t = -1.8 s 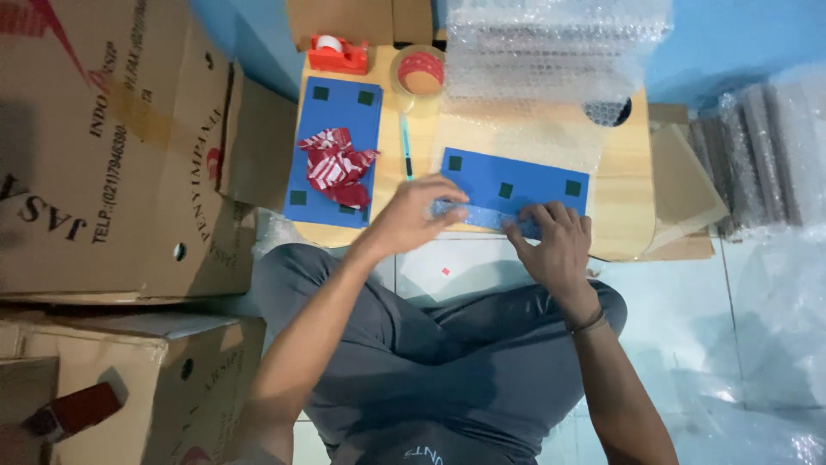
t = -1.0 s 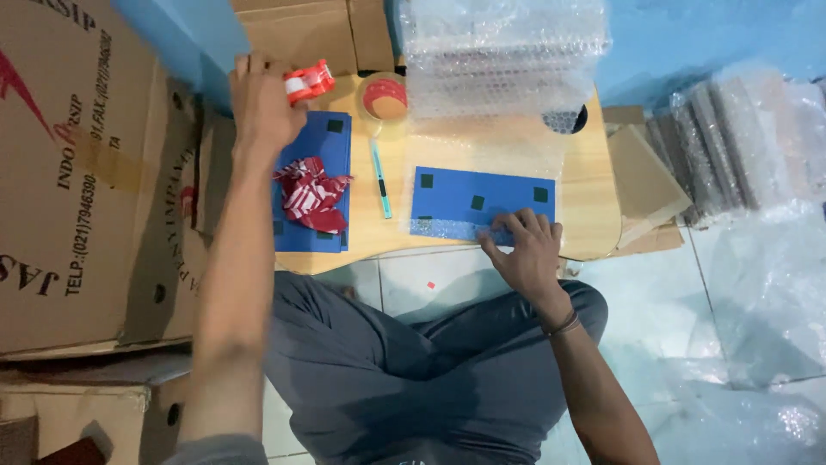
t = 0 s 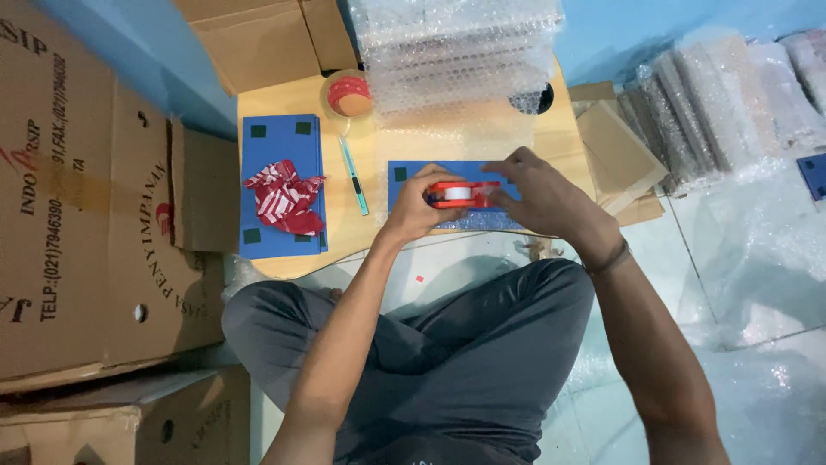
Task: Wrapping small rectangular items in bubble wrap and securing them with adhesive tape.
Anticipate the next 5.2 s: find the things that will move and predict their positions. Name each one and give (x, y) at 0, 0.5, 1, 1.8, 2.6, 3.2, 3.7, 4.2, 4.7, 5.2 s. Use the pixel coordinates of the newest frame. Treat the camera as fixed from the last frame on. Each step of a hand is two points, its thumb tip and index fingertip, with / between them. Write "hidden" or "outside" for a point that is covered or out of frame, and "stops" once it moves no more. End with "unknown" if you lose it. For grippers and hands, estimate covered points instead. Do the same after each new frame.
red tape dispenser: (463, 195) (462, 199) (465, 201) (467, 194) (467, 196) (454, 188) (377, 137) (287, 137) stops
left hand: (472, 217)/(465, 184) (469, 220)/(466, 188) (470, 220)/(468, 189) (467, 220)/(465, 185) (467, 221)/(464, 187) (457, 214)/(453, 180) (390, 157)/(363, 143) (303, 152)/(259, 125) (498, 192)/(496, 185) (474, 212)/(473, 210)
right hand: (493, 190)/(487, 173) (486, 200)/(493, 195) (487, 196)/(499, 207) (508, 196)/(517, 211) (504, 193)/(513, 206) (512, 196)/(521, 193) (480, 217)/(493, 192) (482, 217)/(498, 193) (482, 217)/(497, 195) (485, 217)/(497, 186)

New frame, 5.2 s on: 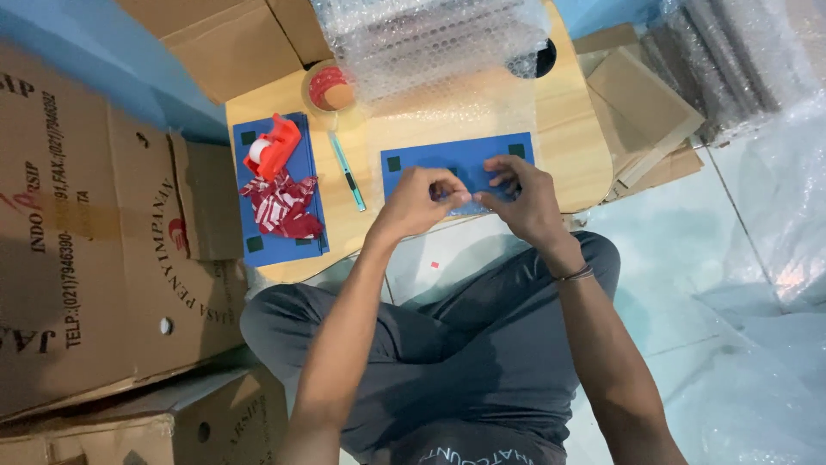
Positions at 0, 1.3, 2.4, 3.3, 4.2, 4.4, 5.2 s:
blue rectangular panel with dark square pads: (458, 174) (458, 174) (458, 174) (458, 174) (454, 211) (457, 208) (461, 176)
clear bubble wrap sheet: (454, 128) (454, 128) (454, 128) (454, 128) (455, 153) (457, 145) (464, 140)
left hand: (463, 197)/(462, 194) (456, 194)/(453, 172) (456, 161)/(445, 157) (419, 234)/(412, 203) (405, 238)/(410, 226) (410, 223)/(408, 215) (414, 142)/(420, 137)
right hand: (478, 200)/(487, 165) (462, 208)/(478, 171) (457, 198)/(471, 156) (460, 205)/(473, 170) (514, 248)/(492, 239) (531, 238)/(511, 222) (524, 156)/(520, 142)

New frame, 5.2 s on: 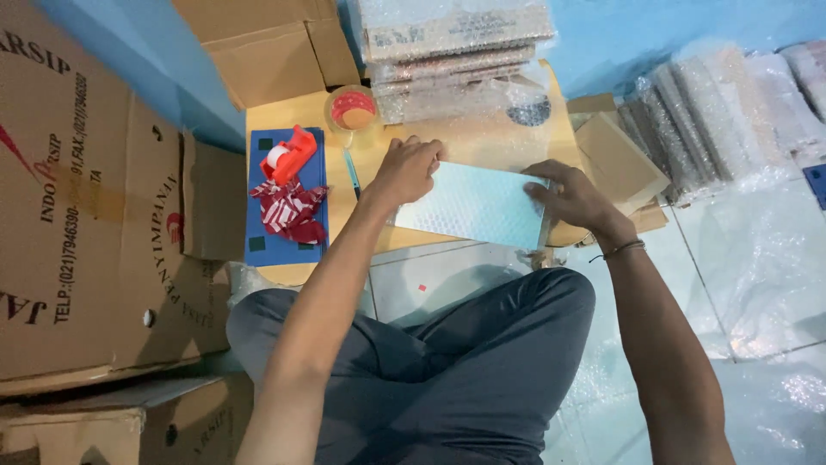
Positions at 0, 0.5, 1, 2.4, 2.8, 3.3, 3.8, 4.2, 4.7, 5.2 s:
blue rectangular panel with dark square pads: (470, 204) (470, 211) (470, 211) (477, 213) (467, 237) (464, 216) stops
clear bubble wrap sheet: (472, 174) (472, 177) (473, 172) (475, 223) (467, 245) (464, 216) stops
left hand: (431, 168)/(437, 165) (437, 173)/(427, 144) (434, 177)/(403, 128) (414, 237)/(422, 225) (401, 222)/(434, 219) (408, 179)/(437, 172) (415, 180)/(427, 178) (417, 179)/(429, 182) (421, 179)/(428, 185) (412, 183)/(427, 184)
right hand: (529, 191)/(525, 179) (524, 195)/(557, 138) (537, 148)/(542, 149) (493, 251)/(480, 233) (528, 243)/(503, 226) (510, 198)/(487, 181) (496, 191)/(477, 183) (478, 206)/(482, 195) (481, 199)/(489, 195) (499, 182)/(482, 191)

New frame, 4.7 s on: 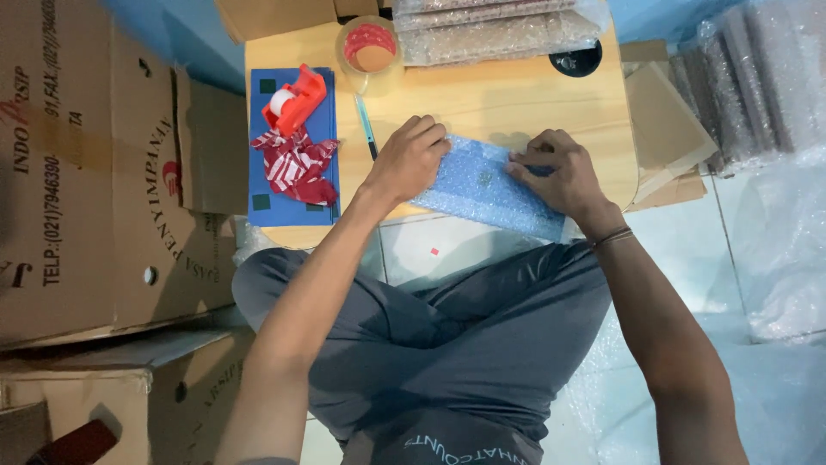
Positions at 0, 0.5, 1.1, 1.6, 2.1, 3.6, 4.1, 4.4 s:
red tape dispenser: (294, 99) (294, 99) (294, 99) (299, 88) (475, 130) (499, 165) (502, 170) (503, 171)
left hand: (442, 141)/(448, 148) (431, 145)/(448, 146) (339, 91)/(352, 73) (316, 102)/(278, 76) (482, 157)/(472, 107) (500, 190)/(501, 151) (503, 193)/(503, 154) (504, 197)/(506, 155)
right hand: (508, 165)/(517, 160) (532, 148)/(509, 156) (532, 156)/(520, 143) (531, 159)/(522, 150) (520, 157)/(522, 156) (552, 167)/(550, 181) (542, 179)/(547, 191) (542, 179)/(547, 190)

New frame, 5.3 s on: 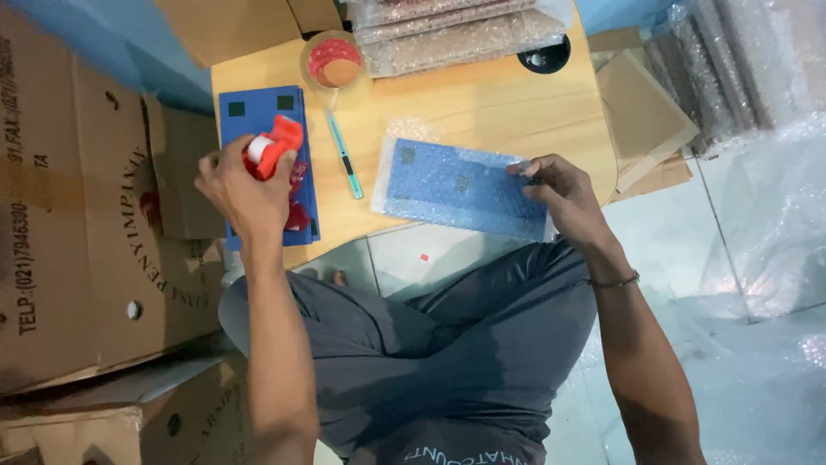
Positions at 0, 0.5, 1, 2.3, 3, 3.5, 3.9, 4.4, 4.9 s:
red tape dispenser: (272, 147) (279, 146) (279, 146) (279, 146) (279, 146) (279, 146) (279, 146) (279, 146) (317, 115)
left hand: (295, 158)/(253, 136) (511, 176)/(509, 162) (498, 148)/(498, 156) (504, 162)/(490, 150) (460, 150)/(446, 136) (426, 150)/(420, 104) (428, 141)/(424, 155) (374, 157)/(384, 128) (340, 138)/(311, 112)
right hand: (525, 191)/(522, 175) (524, 202)/(522, 184) (526, 191)/(540, 168) (492, 186)/(505, 181) (492, 187)/(520, 165) (495, 187)/(516, 163) (451, 169)/(452, 126) (430, 171)/(433, 141) (432, 174)/(436, 143)

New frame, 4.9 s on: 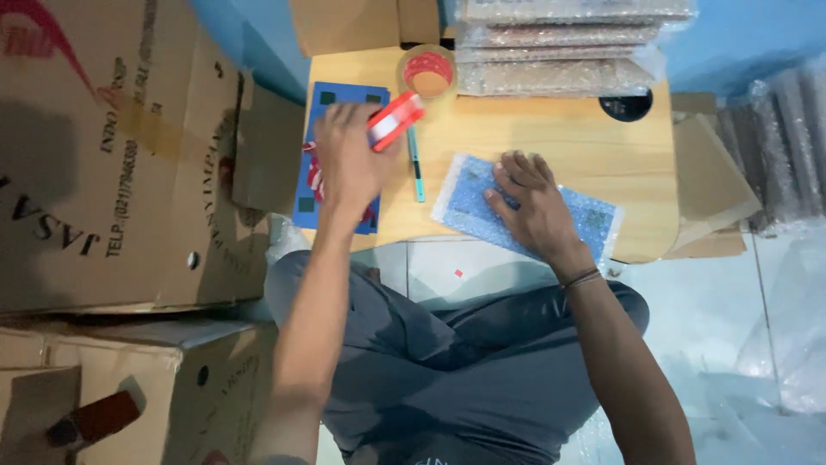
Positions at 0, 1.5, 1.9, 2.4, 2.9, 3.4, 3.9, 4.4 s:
red tape dispenser: (392, 121) (500, 166) (503, 169) (507, 168) (425, 104) (349, 100) (347, 111) (347, 111)
left hand: (406, 146)/(387, 118) (505, 184)/(506, 151) (506, 186)/(511, 152) (513, 192)/(514, 155) (434, 130)/(415, 97) (387, 112)/(356, 86) (483, 179)/(479, 176) (477, 184)/(481, 164)
right hand: (483, 195)/(491, 167) (546, 172)/(542, 176) (546, 169)/(551, 178) (552, 167)/(565, 178) (566, 160)/(559, 156) (542, 171)/(543, 162) (519, 178)/(519, 164) (492, 184)/(491, 172)

